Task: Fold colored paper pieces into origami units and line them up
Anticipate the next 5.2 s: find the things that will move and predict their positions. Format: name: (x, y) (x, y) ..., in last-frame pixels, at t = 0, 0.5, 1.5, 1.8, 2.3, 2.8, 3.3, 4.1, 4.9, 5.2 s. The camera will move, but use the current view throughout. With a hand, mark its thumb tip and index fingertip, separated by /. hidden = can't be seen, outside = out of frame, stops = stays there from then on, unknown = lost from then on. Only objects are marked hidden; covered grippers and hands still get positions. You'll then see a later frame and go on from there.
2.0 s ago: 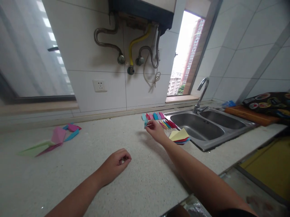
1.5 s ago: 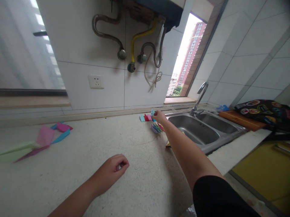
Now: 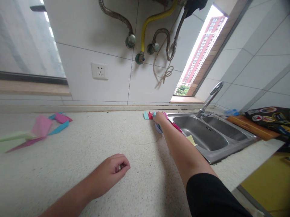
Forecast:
light green folded paper: (15, 141) (15, 141) (15, 141) (15, 141) (15, 141) (15, 141) (15, 141) (15, 141) (22, 141) (39, 134)
right hand: (156, 119)/(157, 116) (156, 119)/(156, 116) (107, 161)/(106, 161) (110, 152)/(109, 154) (111, 149)/(111, 154) (112, 149)/(112, 155) (112, 150)/(112, 155) (112, 148)/(111, 151) (113, 145)/(113, 149) (113, 145)/(113, 149)

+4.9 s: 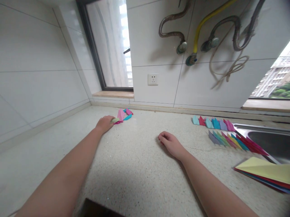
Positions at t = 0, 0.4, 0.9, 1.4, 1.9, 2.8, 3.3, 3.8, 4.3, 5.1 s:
light green folded paper: (115, 121) (122, 118) (158, 130) (159, 131) (159, 133) (162, 134) (162, 134) (162, 135) (160, 133) (155, 130)
left hand: (114, 123)/(116, 119) (122, 120)/(123, 118) (155, 127)/(157, 125) (157, 130)/(158, 130) (154, 127)/(154, 131) (157, 129)/(155, 129) (156, 128)/(154, 130) (158, 130)/(155, 133) (160, 133)/(159, 134) (156, 132)/(155, 133)

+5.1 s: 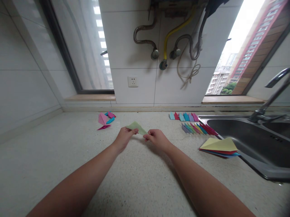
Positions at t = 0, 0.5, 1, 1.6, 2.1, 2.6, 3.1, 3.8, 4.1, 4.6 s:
left hand: (138, 129)/(138, 131) (136, 128)/(136, 127) (142, 131)/(144, 131) (142, 133)/(142, 128) (142, 133)/(143, 131) (141, 132)/(143, 131) (140, 131)/(142, 130) (140, 131)/(141, 131) (141, 133)/(141, 130) (143, 135)/(142, 131)
right hand: (144, 136)/(146, 140) (145, 136)/(145, 139) (144, 135)/(144, 134) (143, 134)/(143, 135) (144, 132)/(144, 136) (144, 133)/(144, 137) (144, 134)/(146, 135) (145, 137)/(145, 137) (147, 137)/(147, 138) (147, 136)/(147, 135)

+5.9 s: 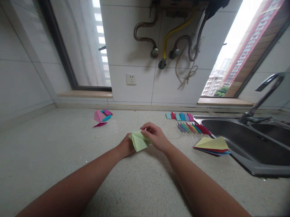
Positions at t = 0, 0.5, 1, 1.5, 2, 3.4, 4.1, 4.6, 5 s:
light green folded paper: (140, 140) (146, 150) (146, 152) (147, 146) (147, 130) (144, 126) (150, 125) (152, 123) (152, 123)
right hand: (142, 132)/(142, 130) (144, 138)/(143, 139) (146, 139)/(145, 138) (147, 134)/(146, 131) (156, 120)/(157, 125) (159, 119)/(158, 118) (142, 130)/(141, 131) (145, 129)/(144, 128) (145, 129)/(144, 129)

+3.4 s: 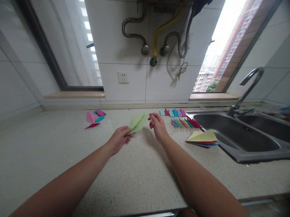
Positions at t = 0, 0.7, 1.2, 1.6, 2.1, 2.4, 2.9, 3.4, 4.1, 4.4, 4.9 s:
light green folded paper: (137, 124) (142, 123) (145, 120) (145, 120) (146, 120) (147, 120) (144, 116) (145, 117) (147, 119) stops
left hand: (132, 129)/(132, 129) (133, 129)/(134, 128) (134, 130)/(133, 129) (135, 129)/(133, 129) (135, 131)/(133, 129) (134, 130)/(133, 130) (133, 131)/(133, 130) (137, 135)/(136, 134) (139, 139)/(138, 138) stops
right hand: (152, 116)/(150, 115) (135, 128)/(134, 129) (137, 127)/(137, 126) (138, 127)/(137, 127) (141, 124)/(140, 123) (143, 122)/(142, 123) (146, 121)/(146, 120) (149, 118)/(152, 115) (152, 118)/(151, 119) stops

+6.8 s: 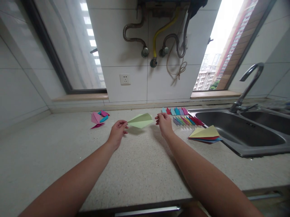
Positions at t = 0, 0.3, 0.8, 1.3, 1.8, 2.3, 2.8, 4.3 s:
light green folded paper: (140, 121) (135, 121) (132, 130) (132, 128) (132, 134) (133, 138) stops
left hand: (127, 123)/(126, 123) (126, 124)/(125, 122) (130, 126)/(130, 125) stops
right hand: (159, 114)/(158, 115) (149, 119)/(149, 116) (140, 129)/(137, 128) (141, 128)/(138, 127) (138, 132)/(135, 130) (138, 135)/(134, 133) stops

